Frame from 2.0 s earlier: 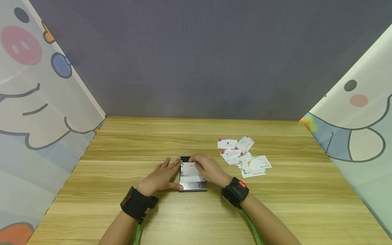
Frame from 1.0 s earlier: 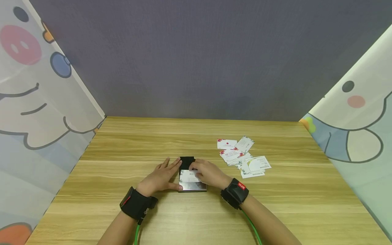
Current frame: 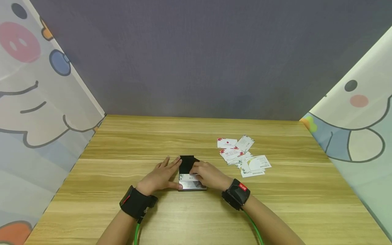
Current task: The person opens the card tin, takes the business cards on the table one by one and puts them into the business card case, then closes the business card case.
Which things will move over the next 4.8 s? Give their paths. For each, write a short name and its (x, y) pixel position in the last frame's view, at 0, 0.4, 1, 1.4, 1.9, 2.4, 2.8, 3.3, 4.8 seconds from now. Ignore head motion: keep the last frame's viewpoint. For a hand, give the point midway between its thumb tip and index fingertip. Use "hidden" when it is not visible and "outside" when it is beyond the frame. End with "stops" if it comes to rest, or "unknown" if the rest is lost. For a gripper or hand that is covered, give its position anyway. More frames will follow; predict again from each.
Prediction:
white business card with yellow curve: (259, 162) (259, 162) (259, 162) (259, 162) (259, 162) (254, 162) (255, 163) (255, 163) (249, 160)
right hand: (192, 179) (192, 180) (197, 175) (217, 167) (240, 164) (255, 165) (258, 164) (258, 163) (252, 158)

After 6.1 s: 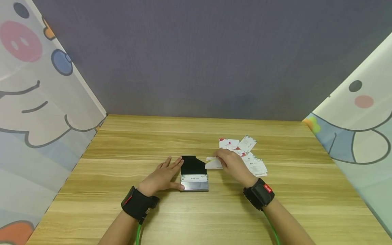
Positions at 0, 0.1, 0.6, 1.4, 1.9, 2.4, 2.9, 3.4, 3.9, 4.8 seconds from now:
white business card with yellow curve: (214, 163) (212, 163) (199, 165) (192, 170) (192, 174) (192, 177) stops
right hand: (216, 159) (214, 160) (201, 163) (192, 166) (193, 172) (193, 179) (193, 183) (200, 178) (222, 170) (253, 168)

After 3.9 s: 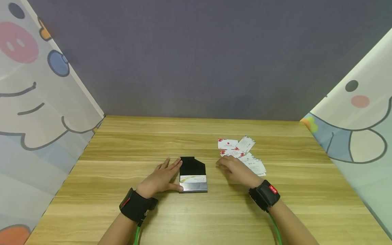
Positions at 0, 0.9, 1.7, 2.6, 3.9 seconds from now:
white business card with green leaf pattern: (256, 166) (251, 166) (251, 166) (251, 166) (230, 163)
right hand: (221, 171) (251, 169) (254, 169) (253, 165) (233, 160)

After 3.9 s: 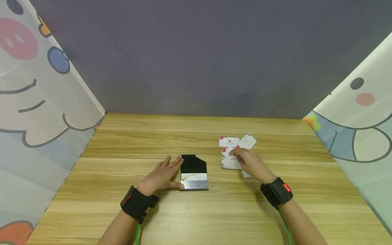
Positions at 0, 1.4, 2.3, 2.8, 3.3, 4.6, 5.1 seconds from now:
white business card with green leaf pattern: (232, 162) (198, 163) (193, 170) (193, 173) (192, 176) stops
right hand: (234, 159) (201, 160) (195, 166) (195, 170) (196, 175) (196, 179) (213, 173)

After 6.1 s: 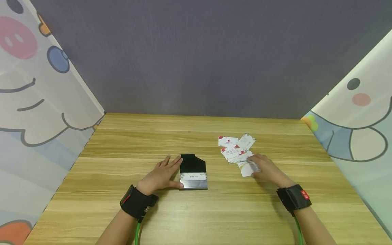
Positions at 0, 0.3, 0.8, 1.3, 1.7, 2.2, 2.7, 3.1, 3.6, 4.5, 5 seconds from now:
white business card with yellow curve: (250, 169) (250, 169) (250, 169) (250, 170) (250, 169) (248, 168) (234, 165) (221, 163) (204, 162) (192, 168) (192, 173)
right hand: (252, 170) (253, 170) (254, 170) (253, 172) (253, 169) (252, 164) (238, 161) (225, 159) (208, 159) (194, 165) (194, 170)

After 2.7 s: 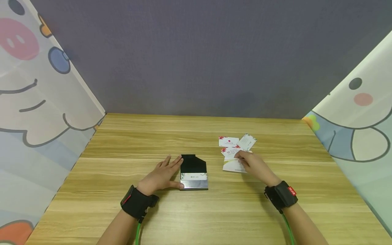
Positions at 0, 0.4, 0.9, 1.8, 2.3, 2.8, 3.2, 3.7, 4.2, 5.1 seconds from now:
white business card with yellow curve: (235, 165) (222, 163) (205, 163) (193, 169) (192, 173) (192, 177) stops
right hand: (239, 162) (225, 160) (208, 160) (194, 166) (194, 171) (194, 178) (194, 180) (194, 180) (209, 168) (230, 162)

